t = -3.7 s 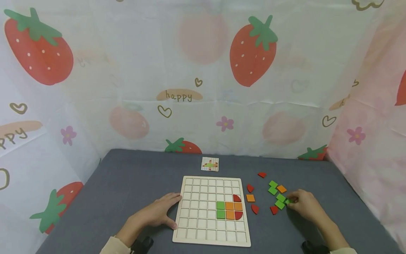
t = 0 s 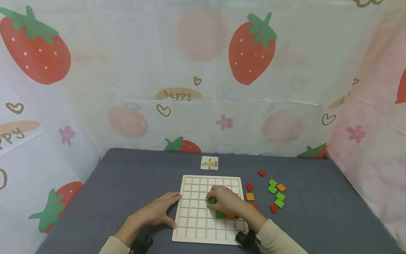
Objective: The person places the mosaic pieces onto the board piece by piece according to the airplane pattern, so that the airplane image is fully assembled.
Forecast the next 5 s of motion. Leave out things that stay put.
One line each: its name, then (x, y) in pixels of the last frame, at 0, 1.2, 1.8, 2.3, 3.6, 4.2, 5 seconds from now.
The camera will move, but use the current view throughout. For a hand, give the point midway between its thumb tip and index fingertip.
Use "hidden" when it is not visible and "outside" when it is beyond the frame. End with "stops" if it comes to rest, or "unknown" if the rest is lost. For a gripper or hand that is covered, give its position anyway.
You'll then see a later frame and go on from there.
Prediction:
right hand: (205, 198) (215, 192) (237, 191) (253, 194) (267, 200) stops

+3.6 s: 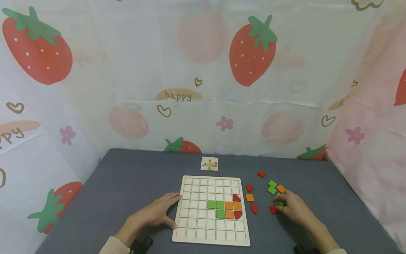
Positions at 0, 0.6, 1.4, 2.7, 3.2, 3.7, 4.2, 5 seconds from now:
green square tile: (279, 204) (280, 205) (280, 205) (252, 203) (242, 202) (232, 202) (224, 205) (214, 209)
right hand: (267, 201) (269, 203) (269, 202) (244, 198) (234, 199) (226, 198) (219, 201) (207, 206)

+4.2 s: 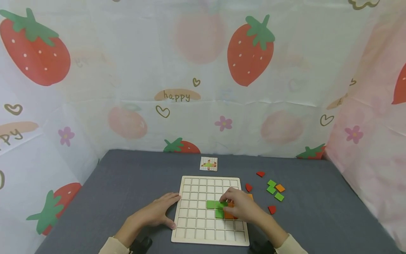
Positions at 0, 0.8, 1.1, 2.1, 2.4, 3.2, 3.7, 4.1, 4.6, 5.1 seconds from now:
green square tile: (223, 205) (213, 209) (212, 211) stops
right hand: (218, 201) (207, 206) (205, 208) (205, 209) (205, 210) (221, 199) (242, 191) (255, 187) (265, 190) (268, 192)

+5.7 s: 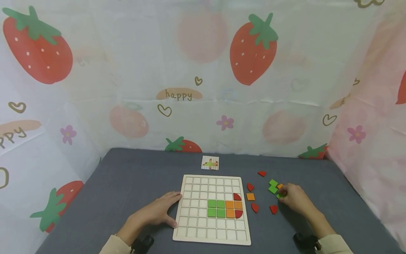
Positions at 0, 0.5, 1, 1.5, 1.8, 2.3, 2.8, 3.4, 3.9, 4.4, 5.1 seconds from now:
green square tile: (280, 195) (273, 196) (258, 196) (244, 195) (234, 194) (220, 197) (210, 199) (204, 201) stops
right hand: (271, 193) (264, 191) (250, 192) (236, 192) (228, 191) (215, 192) (205, 193) (199, 197) (199, 199) (199, 200) (213, 185)

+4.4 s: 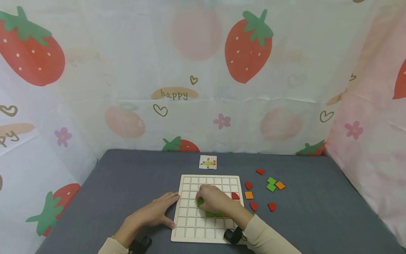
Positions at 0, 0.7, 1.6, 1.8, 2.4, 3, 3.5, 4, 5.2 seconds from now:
green square tile: (271, 181) (271, 181) (271, 181) (271, 181) (271, 181) (271, 179) (271, 179) (266, 179) (243, 185)
right hand: (197, 200) (211, 185) (246, 173) (251, 172) (259, 174) (261, 177) (261, 177) (257, 175) (234, 182)

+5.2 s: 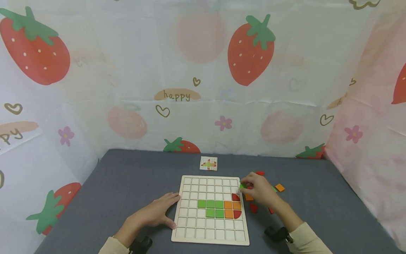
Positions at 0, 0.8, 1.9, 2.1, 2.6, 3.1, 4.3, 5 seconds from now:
green square tile: (244, 186) (221, 191) (202, 206) (202, 207) (201, 209) stops
right hand: (235, 183) (213, 189) (195, 204) (195, 206) (196, 207) (196, 208) (200, 201) (224, 189)

